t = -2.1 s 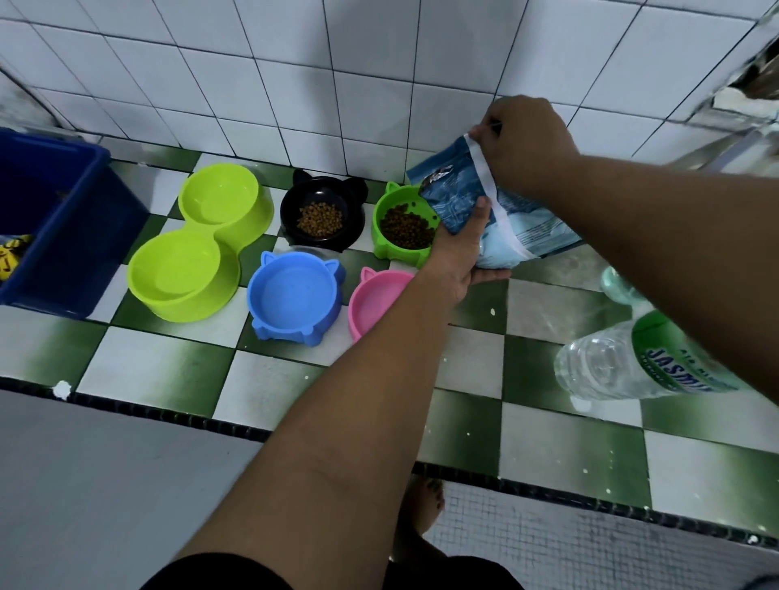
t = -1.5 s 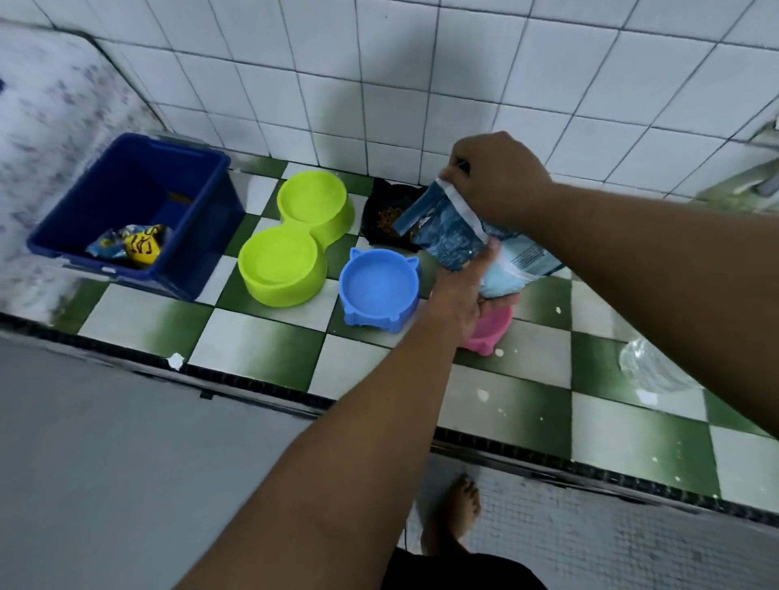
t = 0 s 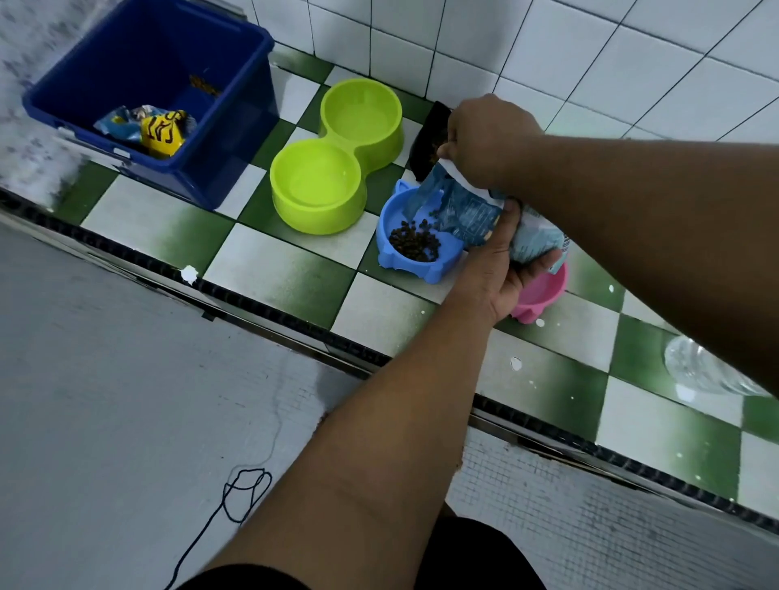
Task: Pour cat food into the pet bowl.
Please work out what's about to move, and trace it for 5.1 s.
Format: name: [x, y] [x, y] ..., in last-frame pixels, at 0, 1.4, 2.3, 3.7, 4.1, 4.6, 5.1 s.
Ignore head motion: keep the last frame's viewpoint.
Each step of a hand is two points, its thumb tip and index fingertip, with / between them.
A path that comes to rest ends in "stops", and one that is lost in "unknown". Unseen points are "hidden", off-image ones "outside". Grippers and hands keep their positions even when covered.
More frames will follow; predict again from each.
blue cat food bag: [484, 217] [516, 195] [633, 267] [593, 273] [595, 266] [600, 264] [612, 262]
left hand: [519, 211]/[529, 223] [548, 220]/[528, 218] [700, 293]/[647, 277] [638, 273]/[630, 276] [634, 271]/[626, 275] [641, 267]/[639, 274] [646, 271]/[628, 272]
right hand: [439, 146]/[459, 145] [525, 97]/[535, 120] [623, 181]/[634, 188] [555, 196]/[574, 196] [563, 188]/[583, 187] [568, 183]/[590, 181] [601, 175]/[618, 182]

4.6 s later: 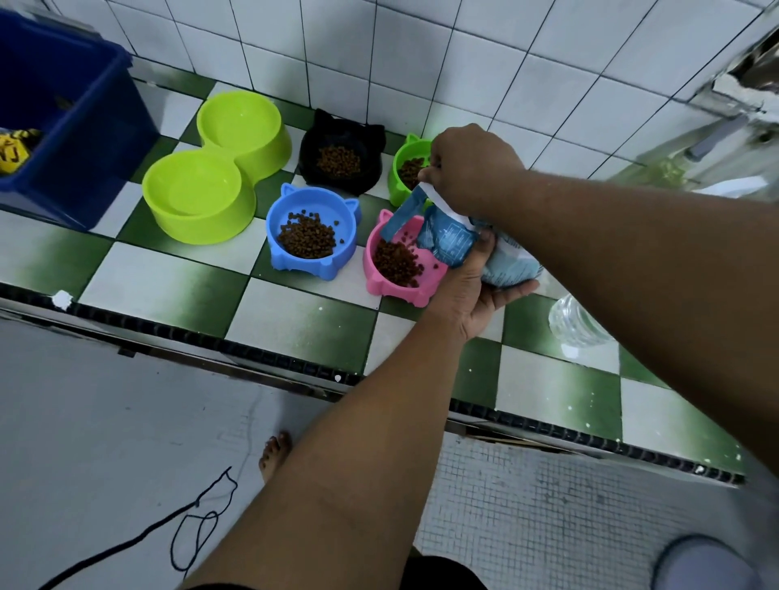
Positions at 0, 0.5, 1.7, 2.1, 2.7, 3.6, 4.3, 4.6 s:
blue cat food bag: [465, 240] [478, 239] outside hidden hidden hidden outside outside
left hand: [498, 238]/[504, 246] [499, 240]/[494, 245] [537, 133]/[501, 107] [505, 56]/[487, 10] outside outside outside outside
right hand: [419, 168]/[442, 165] [439, 157]/[459, 163] outside/[586, 21] outside outside outside outside outside

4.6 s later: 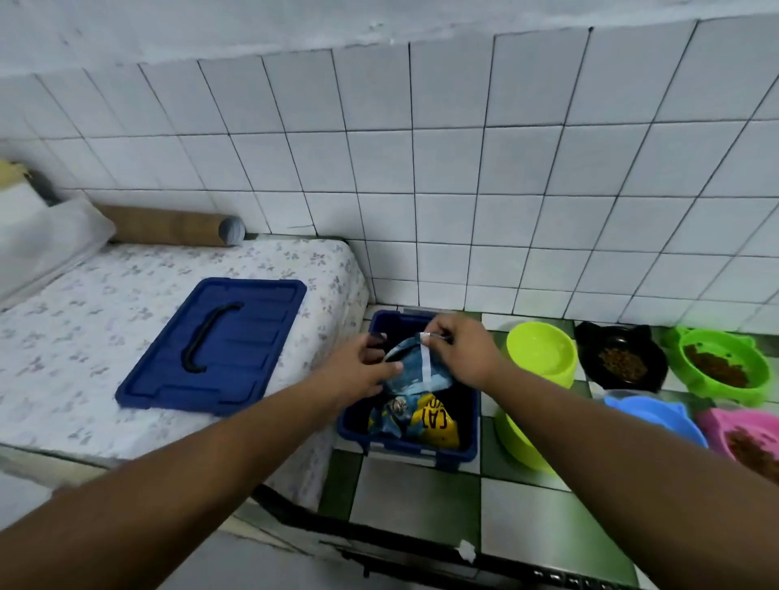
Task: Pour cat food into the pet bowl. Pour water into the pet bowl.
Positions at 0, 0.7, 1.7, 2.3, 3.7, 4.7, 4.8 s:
blue cat food bag: [414, 365] [396, 375] [296, 406] [296, 406] hidden hidden hidden
blue box lid with black handle: [217, 342] [217, 342] [217, 342] [215, 339] [413, 373] stops
left hand: [402, 365]/[390, 341] [407, 402]/[405, 351] [222, 296]/[224, 294] [165, 338]/[162, 336] [358, 368]/[357, 362] [364, 379]/[344, 364] [359, 400]/[338, 382]
right hand: [423, 338]/[428, 345] [419, 369]/[423, 374] [309, 312]/[317, 316] [272, 318]/[287, 317] [481, 365]/[474, 360] [472, 335]/[488, 331] [459, 325]/[473, 315]

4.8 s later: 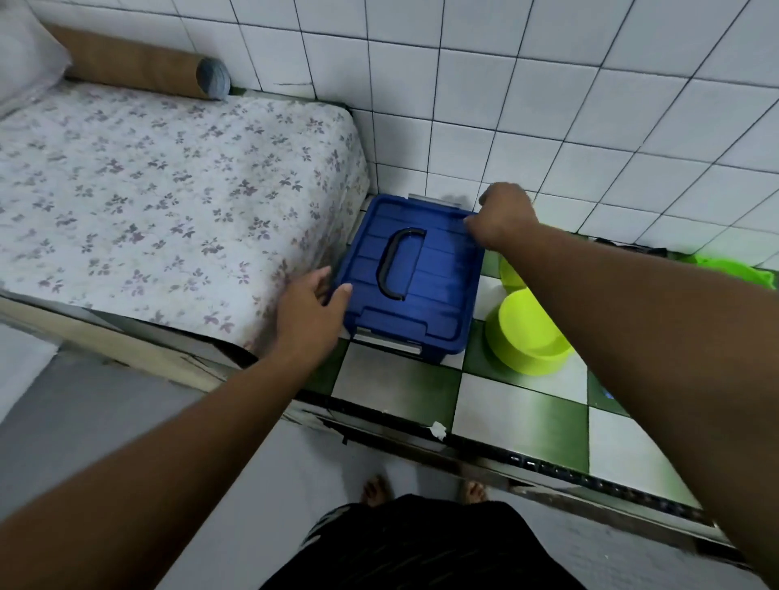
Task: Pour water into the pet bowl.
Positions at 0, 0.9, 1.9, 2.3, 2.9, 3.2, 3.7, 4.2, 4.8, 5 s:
left hand: [349, 284]/[328, 265] [382, 349]/[388, 343] [391, 320]/[391, 336] [393, 316]/[390, 347] [406, 250]/[393, 264] [442, 233]/[433, 233] [536, 257]/[527, 252] [730, 345]/[718, 336] outside outside
right hand: [467, 222]/[483, 214] [437, 213]/[429, 202] [438, 219]/[425, 219] [435, 226]/[427, 206] [442, 230]/[440, 211] [465, 243]/[472, 222] [556, 279]/[569, 255] [770, 366]/[777, 338] outside outside

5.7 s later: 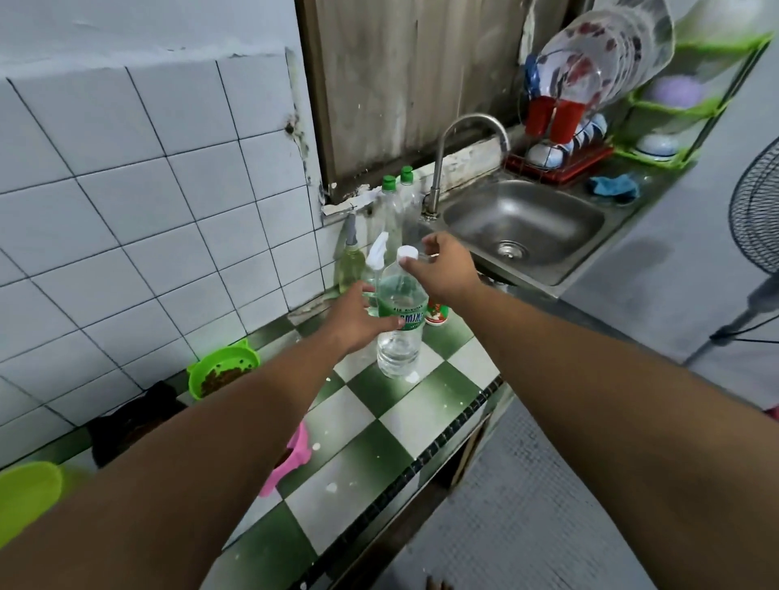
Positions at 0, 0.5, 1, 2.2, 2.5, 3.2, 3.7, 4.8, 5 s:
clear water bottle with green label: [400, 314] [404, 314] [401, 310] [399, 310] [398, 311] [398, 311] [398, 310] [330, 294] [281, 305]
white bottle cap: [408, 253] [411, 251] [404, 250] [413, 237] [438, 285] [435, 386] [434, 387] hidden hidden
left hand: [405, 324]/[378, 293] [427, 311]/[402, 290] [417, 316]/[396, 288] [420, 314]/[397, 285] [414, 317]/[396, 286] [415, 319]/[392, 286] [415, 323]/[392, 289] [355, 280]/[316, 276] [297, 295]/[253, 293]
right hand: [401, 257]/[423, 244] [403, 261]/[409, 257] [397, 259]/[409, 255] [412, 247]/[412, 229] [436, 291]/[436, 283] [444, 395]/[439, 389] [439, 400]/[445, 386] [354, 368]/[364, 313] [310, 379]/[320, 321]

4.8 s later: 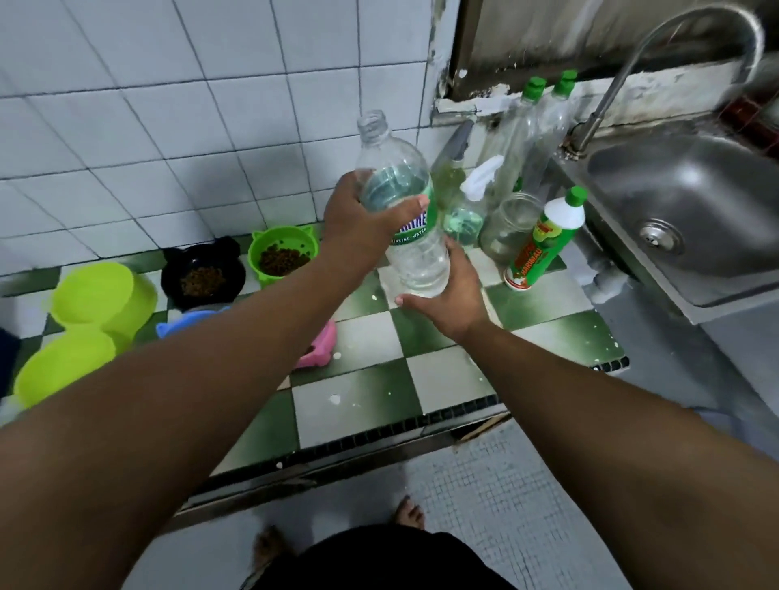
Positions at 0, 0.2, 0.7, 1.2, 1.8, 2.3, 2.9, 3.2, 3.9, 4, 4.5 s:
clear water bottle with green label: [404, 209] [337, 204] [199, 223] [171, 240] [178, 248] [185, 256] [189, 258] [189, 258] [178, 259] stops
left hand: [426, 202]/[387, 182] [350, 197]/[309, 177] [184, 202]/[165, 204] [137, 230]/[129, 235] [138, 237]/[154, 257] [165, 258]/[161, 266] [154, 251]/[172, 265] [157, 253]/[175, 264] [147, 258]/[154, 266] stops
right hand: [394, 301]/[431, 246] [343, 294]/[378, 237] [249, 304]/[266, 244] [240, 294]/[246, 228] [242, 281]/[232, 222] [247, 281]/[233, 223] [250, 278]/[232, 220] [250, 276]/[231, 218] [241, 271]/[221, 216] [241, 273]/[221, 217] [245, 278]/[224, 220]

